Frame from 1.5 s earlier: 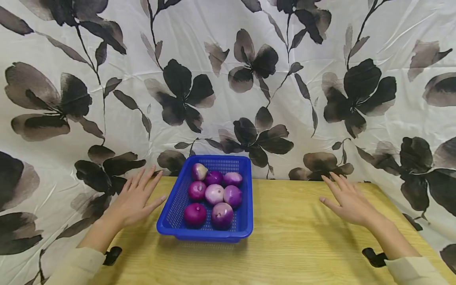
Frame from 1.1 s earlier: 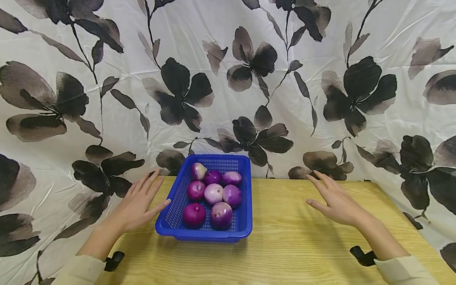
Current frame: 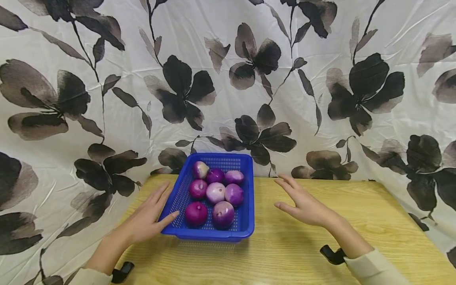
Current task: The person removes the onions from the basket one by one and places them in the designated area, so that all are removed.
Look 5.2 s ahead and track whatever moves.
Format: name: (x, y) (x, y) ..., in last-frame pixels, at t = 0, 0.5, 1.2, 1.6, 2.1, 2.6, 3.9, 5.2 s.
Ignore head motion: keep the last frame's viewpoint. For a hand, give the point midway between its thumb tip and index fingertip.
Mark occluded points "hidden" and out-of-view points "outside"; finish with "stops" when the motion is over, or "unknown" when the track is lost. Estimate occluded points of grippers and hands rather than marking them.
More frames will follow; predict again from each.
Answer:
large glossy purple onion: (223, 215) (223, 215) (223, 215) (223, 215) (222, 217) (221, 214) (254, 193) (272, 179)
left hand: (171, 198) (177, 204) (174, 206) stops
right hand: (267, 190) (249, 194) (227, 207) (216, 212) (213, 219) (211, 214) (243, 193) (262, 177)

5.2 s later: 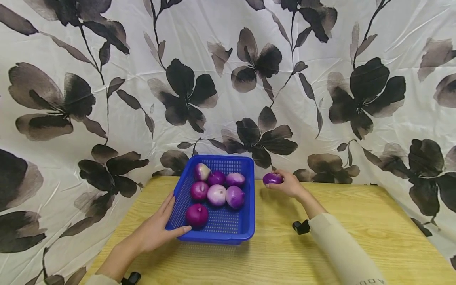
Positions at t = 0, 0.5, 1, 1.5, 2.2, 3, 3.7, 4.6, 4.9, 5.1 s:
right hand: (263, 179) (262, 182) (263, 180) (269, 180) (261, 185) (235, 196) (203, 207) (189, 214) (186, 218) (187, 221)

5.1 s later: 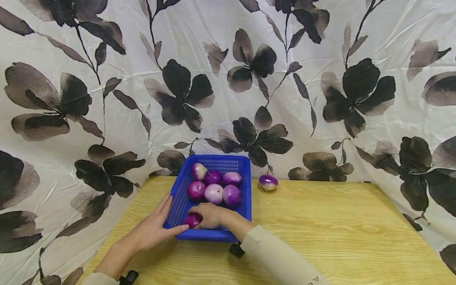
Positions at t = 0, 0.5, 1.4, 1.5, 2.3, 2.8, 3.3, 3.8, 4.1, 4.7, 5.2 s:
deep magenta onion: (194, 220) (199, 217) (239, 195) (244, 194) (276, 190) (288, 186) (292, 184) (292, 184) (291, 184) (294, 187) (293, 188)
right hand: (185, 220) (188, 216) (228, 194) (233, 193) (264, 189) (277, 184) (281, 180) (282, 181) (281, 181) (286, 182) (287, 186)

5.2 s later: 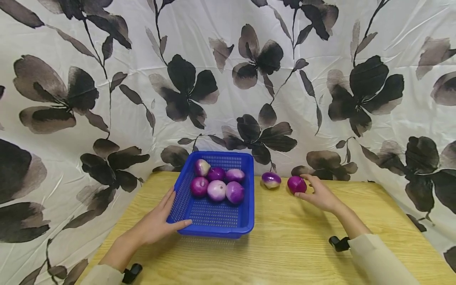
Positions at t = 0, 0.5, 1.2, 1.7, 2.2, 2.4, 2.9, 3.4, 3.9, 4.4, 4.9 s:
purple and white onion: (234, 192) (234, 192) (234, 192) (234, 192) (234, 194) (233, 194) (230, 195) (234, 191) (243, 188) (258, 189) (284, 190)
right hand: (290, 184) (270, 186) (236, 189) (223, 187) (223, 195) (224, 196) (218, 194) (221, 190) (232, 187) (249, 187) (273, 188)

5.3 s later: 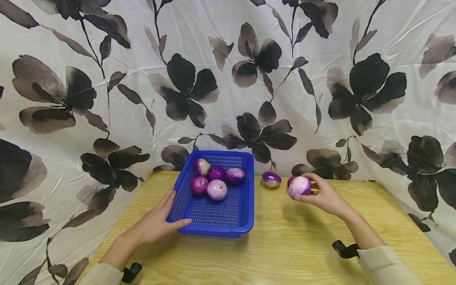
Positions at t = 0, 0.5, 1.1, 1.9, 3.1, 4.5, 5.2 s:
purple and white onion: (300, 188) (313, 186) (324, 184) (324, 187) stops
right hand: (291, 186) (305, 182) (319, 179) (316, 181) (321, 189) (247, 185) (216, 190)

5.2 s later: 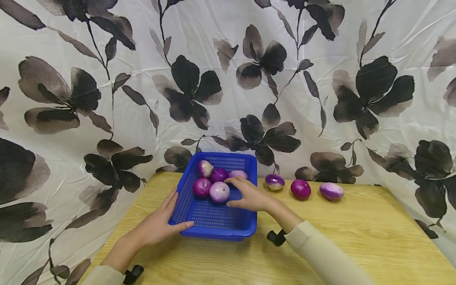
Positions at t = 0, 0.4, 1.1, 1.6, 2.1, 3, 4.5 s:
pale lilac onion: (219, 192) (219, 192) (215, 201) (212, 205) (211, 210) (218, 200) (275, 195)
right hand: (219, 192) (212, 192) (208, 198) (206, 201) (205, 205) (212, 197) (268, 193)

